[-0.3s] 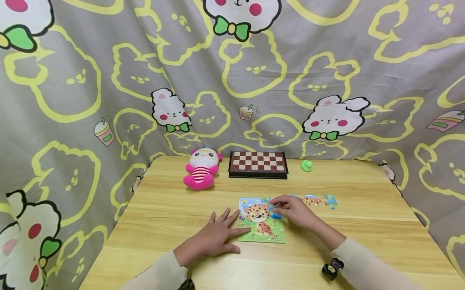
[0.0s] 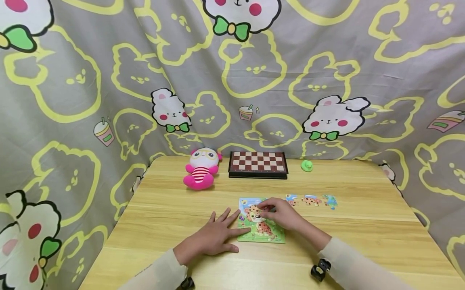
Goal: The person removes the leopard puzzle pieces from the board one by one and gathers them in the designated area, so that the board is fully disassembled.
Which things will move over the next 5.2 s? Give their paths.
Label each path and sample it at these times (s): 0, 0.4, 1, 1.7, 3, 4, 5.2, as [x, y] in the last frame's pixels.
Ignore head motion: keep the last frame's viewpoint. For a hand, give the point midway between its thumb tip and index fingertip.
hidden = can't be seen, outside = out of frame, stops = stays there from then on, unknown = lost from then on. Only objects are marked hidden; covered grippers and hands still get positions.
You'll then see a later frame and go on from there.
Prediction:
puzzle piece with leopard cheek and grass: [248, 218] [248, 218] [247, 219] [248, 218] [251, 218] [275, 216] [295, 216]
right hand: [259, 213] [251, 217] [249, 219] [249, 218] [251, 212] [271, 211] [297, 215]

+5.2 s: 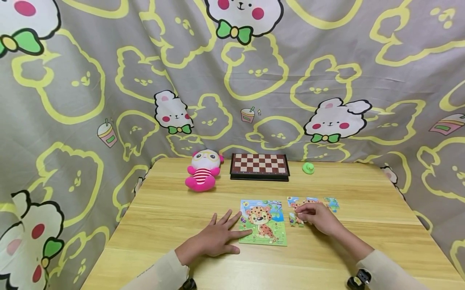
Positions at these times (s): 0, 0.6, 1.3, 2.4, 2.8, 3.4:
right hand: [299, 217] [299, 217] [298, 217] [296, 216] [288, 215] [271, 215]

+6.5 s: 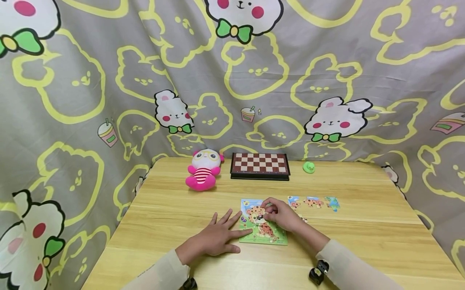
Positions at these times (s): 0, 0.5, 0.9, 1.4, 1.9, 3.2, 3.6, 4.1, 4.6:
puzzle piece with leopard nose: [262, 218] [264, 218] [270, 218] [286, 220] [301, 221] [319, 221] stops
right hand: [263, 213] [265, 211] [273, 209] [287, 211] [301, 211] [320, 214] [320, 214] [320, 215] [317, 213]

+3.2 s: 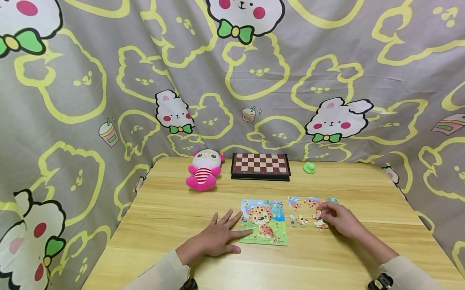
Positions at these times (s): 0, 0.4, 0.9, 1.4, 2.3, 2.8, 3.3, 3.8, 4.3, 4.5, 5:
right hand: [321, 214] [320, 215] [320, 216] [317, 213] [284, 215] [274, 221] [273, 222] [272, 221] stops

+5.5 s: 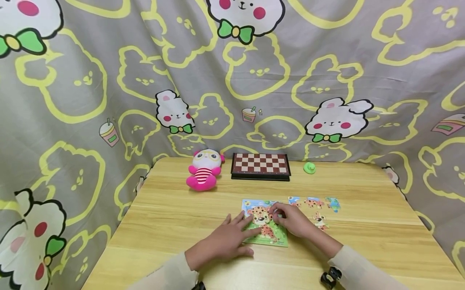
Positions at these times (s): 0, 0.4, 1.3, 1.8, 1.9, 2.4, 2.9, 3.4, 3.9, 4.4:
puzzle piece with pond and grass: [275, 220] [276, 219] [276, 220] [284, 220] [288, 220] [305, 221] [325, 221] [337, 222] stops
left hand: [260, 244] [272, 261] unknown
right hand: [272, 218] [272, 217] [273, 216] [283, 215] [286, 215] [303, 216] [322, 217] [336, 218] stops

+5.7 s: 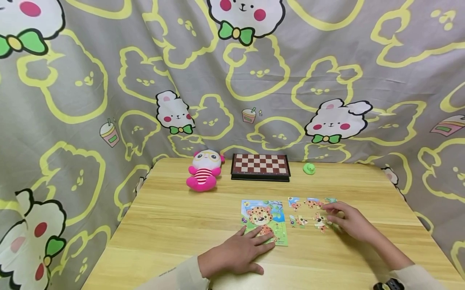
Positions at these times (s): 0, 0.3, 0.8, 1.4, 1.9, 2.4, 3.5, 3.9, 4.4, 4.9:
green grass corner puzzle piece: [250, 229] [250, 229] [250, 229] [250, 229] [250, 229] [249, 233] [250, 231] [251, 229] [255, 228] [266, 229]
left hand: [273, 262] [274, 260] [267, 252] [245, 234] stops
right hand: [326, 214] [315, 214] [290, 217] [266, 224] [254, 230] [250, 232] [251, 226] [252, 224] [257, 222] [267, 222]

